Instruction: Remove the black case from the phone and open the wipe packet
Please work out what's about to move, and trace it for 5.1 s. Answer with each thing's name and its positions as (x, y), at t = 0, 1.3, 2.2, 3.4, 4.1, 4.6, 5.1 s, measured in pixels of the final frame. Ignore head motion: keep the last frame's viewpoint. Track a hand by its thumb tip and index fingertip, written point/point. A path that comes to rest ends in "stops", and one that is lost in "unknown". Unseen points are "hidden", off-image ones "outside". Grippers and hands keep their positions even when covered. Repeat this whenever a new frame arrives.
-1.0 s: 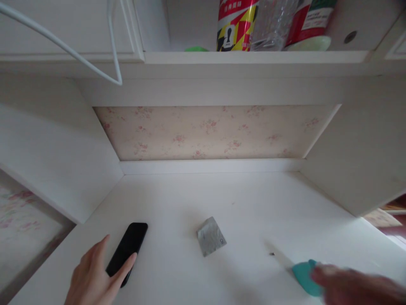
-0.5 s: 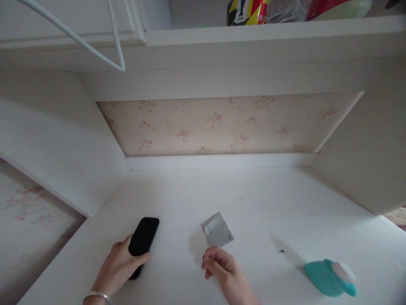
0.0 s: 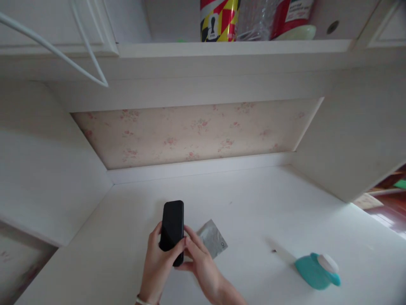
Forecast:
black smartphone: (173, 230) (185, 245) (188, 242) (188, 264) (188, 269) (188, 271) (183, 275)
black phone case: (173, 230) (185, 244) (188, 242) (188, 263) (188, 268) (187, 270) (182, 273)
left hand: (181, 235)/(165, 222) (172, 234)/(176, 228) (176, 235)/(179, 225) (176, 220)/(174, 244) (174, 227)/(177, 231) (173, 233)/(177, 242) (181, 233)/(179, 244)
right hand: (188, 237)/(181, 227) (196, 235)/(187, 231) (200, 236)/(195, 226) (196, 241)/(186, 241) (195, 243)/(184, 245) (193, 244)/(186, 259) (188, 257)/(184, 261)

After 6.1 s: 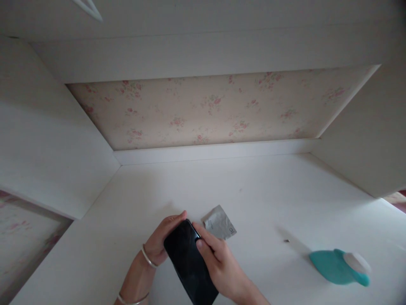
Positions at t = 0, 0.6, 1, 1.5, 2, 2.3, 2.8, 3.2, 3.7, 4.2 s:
black smartphone: (190, 263) (199, 266) (199, 265) (214, 251) (222, 267) (218, 270) (202, 259) (173, 231) (171, 223) (172, 224)
black phone case: (190, 263) (197, 267) (196, 261) (164, 242) (139, 221) (145, 222) (139, 219) stops
silver-grey wipe packet: (219, 223) (219, 223) (219, 223) (219, 223) (219, 223) (219, 223) (219, 223) (219, 223) (219, 223) (226, 233)
left hand: (187, 216)/(186, 228) (195, 215)/(195, 222) (196, 214)/(197, 225) (174, 200)/(168, 214) (161, 193)/(158, 196) (158, 201)/(158, 203) (193, 259)/(196, 249) (168, 232)/(165, 227) (164, 224)/(162, 221) (180, 241)/(160, 219)
right hand: (198, 241)/(189, 225) (190, 256)/(188, 220) (191, 258)/(196, 229) (213, 228)/(218, 213) (219, 242)/(223, 226) (215, 241)/(220, 227) (211, 230)/(211, 222) (227, 237)/(224, 223) (226, 242)/(220, 228) (226, 243)/(219, 232)

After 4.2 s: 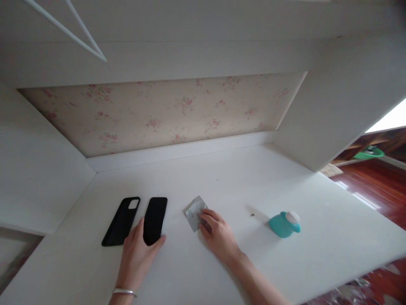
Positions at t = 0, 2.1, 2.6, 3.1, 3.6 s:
silver-grey wipe packet: (197, 213) (197, 227) (199, 240) (202, 256) (205, 276)
tiny dark scrap: (252, 214) hidden hidden (280, 184) (290, 179)
left hand: (162, 232)/(142, 217) (194, 232)/(197, 228) unknown
right hand: (203, 225)/(198, 218) (347, 108)/(334, 112) (286, 194)/(289, 195) (282, 183)/(283, 183) (275, 227)/(281, 205)

